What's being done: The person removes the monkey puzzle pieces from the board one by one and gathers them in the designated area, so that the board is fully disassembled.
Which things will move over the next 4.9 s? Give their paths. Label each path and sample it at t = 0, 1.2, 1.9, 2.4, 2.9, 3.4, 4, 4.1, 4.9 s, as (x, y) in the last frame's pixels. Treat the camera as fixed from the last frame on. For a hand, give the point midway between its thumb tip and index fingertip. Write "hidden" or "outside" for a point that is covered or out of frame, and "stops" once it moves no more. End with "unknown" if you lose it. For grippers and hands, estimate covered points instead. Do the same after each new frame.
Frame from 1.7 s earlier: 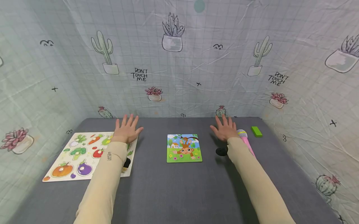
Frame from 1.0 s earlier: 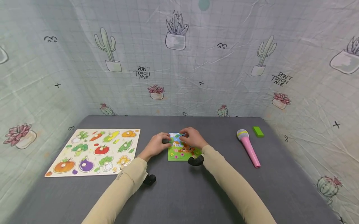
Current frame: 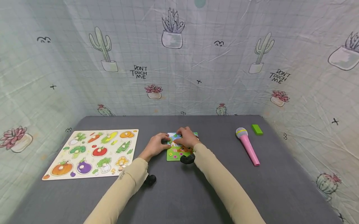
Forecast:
sky and leaves corner puzzle piece: (175, 137) (201, 127) stops
right hand: (174, 138) (199, 128) (204, 130) (204, 132) (202, 131) (200, 129) (178, 139) stops

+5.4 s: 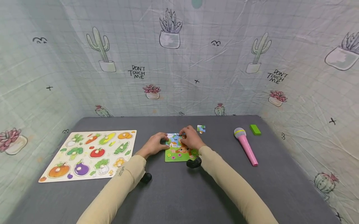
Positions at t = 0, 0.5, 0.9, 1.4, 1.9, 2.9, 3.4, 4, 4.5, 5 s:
branch and monkey tail puzzle piece: (182, 137) (183, 137) (185, 132) (207, 129) (209, 128) stops
right hand: (179, 139) (178, 138) (186, 132) (209, 128) (213, 128) (211, 129) (210, 129) (200, 129) (187, 139) (186, 141)

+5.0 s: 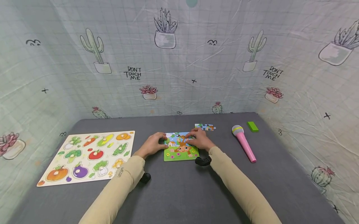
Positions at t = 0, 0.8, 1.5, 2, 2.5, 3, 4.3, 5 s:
pink toy microphone: (243, 142) (243, 142) (243, 142) (243, 142) (243, 142) (249, 142) (255, 142) (255, 142)
sky and branch corner puzzle piece: (190, 138) (190, 138) (190, 136) (195, 130) (217, 127) (221, 128) stops
right hand: (185, 140) (185, 141) (184, 139) (191, 130) (215, 126) (221, 127) (220, 129) (207, 126)

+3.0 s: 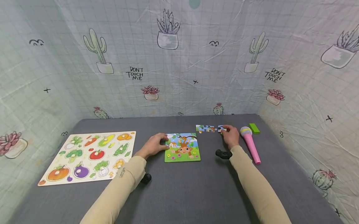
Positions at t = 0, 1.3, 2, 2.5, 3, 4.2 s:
right hand: (222, 128) (221, 130) (208, 127) (175, 141) (172, 146) (171, 147)

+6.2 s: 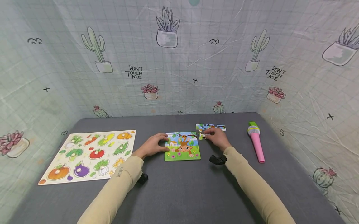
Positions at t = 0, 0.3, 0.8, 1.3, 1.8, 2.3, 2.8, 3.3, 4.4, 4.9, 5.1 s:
right hand: (204, 135) (202, 136) (203, 137) (202, 137) (190, 138) (181, 145) (179, 147) stops

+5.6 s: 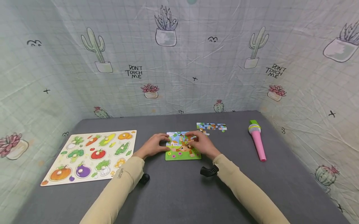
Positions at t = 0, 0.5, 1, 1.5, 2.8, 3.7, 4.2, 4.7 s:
monkey body puzzle piece: (188, 141) (213, 136) stops
right hand: (186, 140) (210, 135) (213, 133) (212, 134) (207, 132) (187, 146) stops

